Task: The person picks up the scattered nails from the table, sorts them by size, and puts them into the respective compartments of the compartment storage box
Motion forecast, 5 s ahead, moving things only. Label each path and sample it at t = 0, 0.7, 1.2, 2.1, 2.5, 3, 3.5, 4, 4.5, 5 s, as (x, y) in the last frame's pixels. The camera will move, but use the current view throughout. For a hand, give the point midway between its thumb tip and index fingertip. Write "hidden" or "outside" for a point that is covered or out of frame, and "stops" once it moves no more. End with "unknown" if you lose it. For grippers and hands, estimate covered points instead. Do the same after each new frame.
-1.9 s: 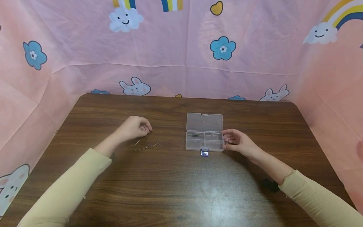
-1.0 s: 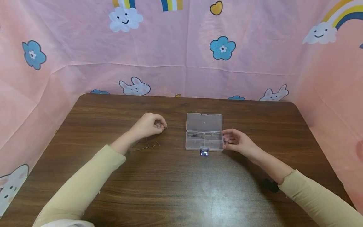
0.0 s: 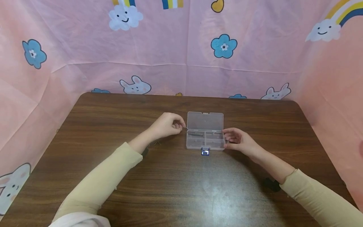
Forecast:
long metal nail: (185, 129) (197, 132) (199, 135) hidden hidden hidden hidden hidden hidden hidden
left hand: (176, 128) (190, 133) (192, 134) (183, 130) (166, 129) (149, 131) (139, 135) (135, 139) stops

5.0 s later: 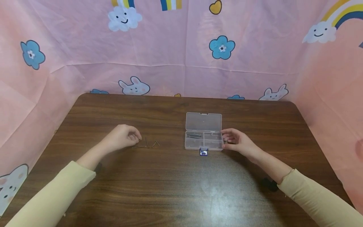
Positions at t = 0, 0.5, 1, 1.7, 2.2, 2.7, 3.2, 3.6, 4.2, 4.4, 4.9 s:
long metal nail: (139, 141) (143, 137) (154, 134) (172, 131) (185, 132) (193, 133) (198, 135) (199, 136) hidden hidden hidden
left hand: (133, 140) (137, 137) (147, 133) (166, 130) (179, 131) (186, 131) (192, 134) (192, 134) (188, 132) (183, 130) (168, 131)

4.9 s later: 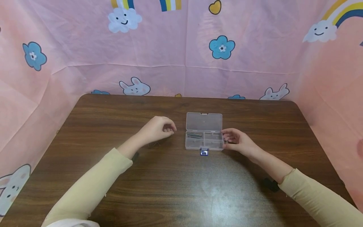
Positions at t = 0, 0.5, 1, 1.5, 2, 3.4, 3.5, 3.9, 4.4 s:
long metal nail: (147, 143) (147, 143) (147, 143) (147, 143) (145, 143) (151, 141) (152, 141) (154, 139) (161, 139)
left hand: (168, 131) (158, 133) (146, 138) (140, 142) (136, 145) (141, 140) (142, 139) (146, 138) (154, 137)

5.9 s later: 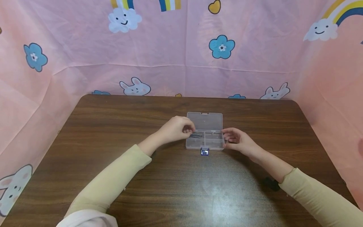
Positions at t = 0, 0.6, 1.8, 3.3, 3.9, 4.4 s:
left hand: (186, 132) (191, 134) (177, 129) (150, 137) (149, 140) (148, 140)

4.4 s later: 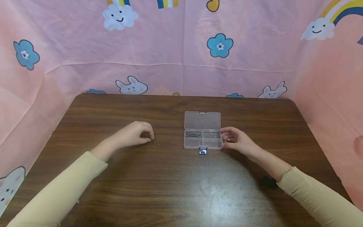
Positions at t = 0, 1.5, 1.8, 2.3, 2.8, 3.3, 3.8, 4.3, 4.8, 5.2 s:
thin metal nail: (152, 141) (156, 133) (159, 131) (165, 129) (176, 129) (185, 130) (194, 133) (197, 134) (197, 135) hidden
left hand: (146, 140) (150, 132) (153, 130) (158, 129) (170, 128) (179, 129) (187, 132) (190, 134) stops

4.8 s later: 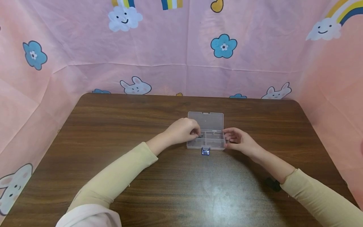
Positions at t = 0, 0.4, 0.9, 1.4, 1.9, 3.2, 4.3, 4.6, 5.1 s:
long metal nail: hidden hidden hidden hidden hidden (137, 146) (139, 144) (143, 143) (147, 138)
left hand: (193, 135) (193, 135) (186, 130) (173, 129) (161, 129) (135, 140) (132, 142) (135, 142) (140, 138)

